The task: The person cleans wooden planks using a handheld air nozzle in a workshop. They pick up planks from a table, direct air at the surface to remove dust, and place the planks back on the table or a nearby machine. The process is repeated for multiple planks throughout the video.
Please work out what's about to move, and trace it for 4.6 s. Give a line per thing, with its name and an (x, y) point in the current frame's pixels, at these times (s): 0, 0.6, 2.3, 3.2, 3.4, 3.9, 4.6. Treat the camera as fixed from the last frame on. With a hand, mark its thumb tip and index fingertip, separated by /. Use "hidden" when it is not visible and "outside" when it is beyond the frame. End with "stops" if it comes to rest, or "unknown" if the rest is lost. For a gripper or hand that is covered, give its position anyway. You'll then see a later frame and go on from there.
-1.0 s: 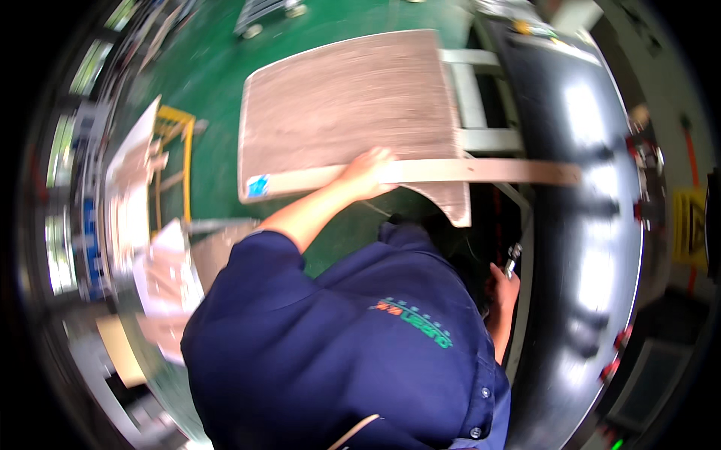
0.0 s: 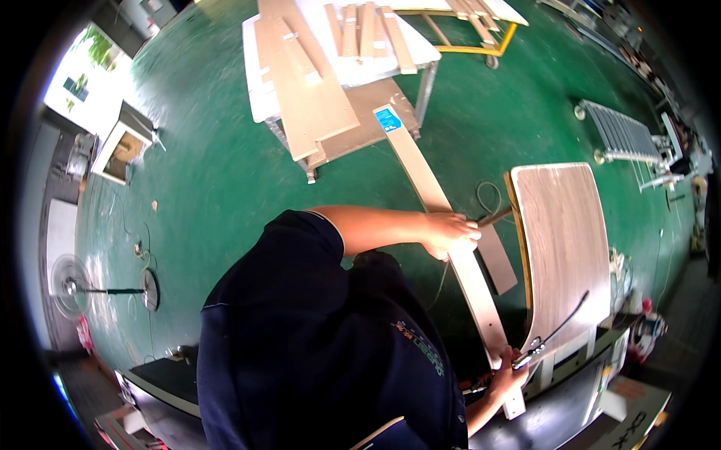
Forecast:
handheld air nozzle: (532, 350) (455, 236) (382, 110) (403, 126) (405, 127) (411, 126) (409, 120)
narrow wooden planks with blue labels: (448, 231) (384, 111) (338, 70) (330, 52) (329, 46) (326, 38) (327, 38)
left hand: (445, 258)/(464, 249) (386, 142)/(399, 137) (373, 141)/(371, 154) (348, 89)/(345, 99) (343, 78)/(340, 88) (338, 70)/(335, 76) (339, 68)/(336, 68)
right hand: (509, 347)/(512, 351) (440, 263)/(445, 262) (370, 123)/(378, 123) (390, 142)/(394, 141) (392, 145)/(394, 143) (394, 145)/(398, 142) (392, 140)/(399, 137)

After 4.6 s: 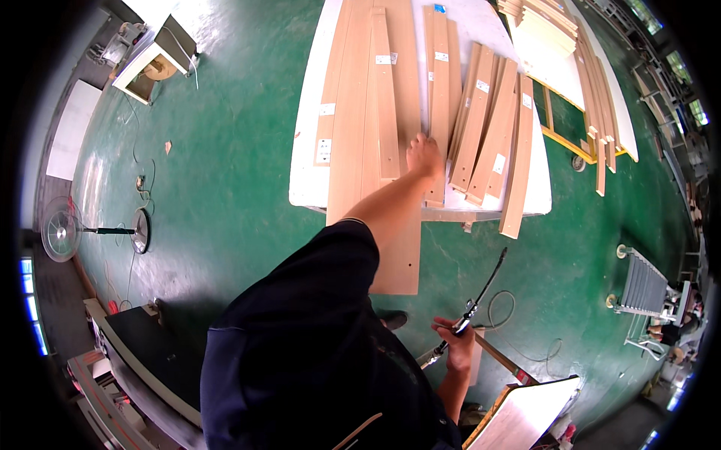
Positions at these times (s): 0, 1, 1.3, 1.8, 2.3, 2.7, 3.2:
handheld air nozzle: (470, 313) (460, 320) (459, 328) (459, 359) (434, 444) outside outside
narrow wooden planks with white label: (385, 91) (372, 146) (372, 149) (400, 164) (492, 346) (480, 428) outside
left hand: (433, 152)/(428, 144) (385, 168)/(355, 147) (385, 155)/(358, 139) (414, 184)/(392, 165) (462, 359)/(472, 342) (460, 421)/(482, 415) (463, 446)/(477, 448)
right hand: (439, 330)/(449, 326) (430, 336)/(434, 329) (430, 341)/(435, 334) (431, 366)/(436, 359) (414, 435)/(419, 434) outside outside

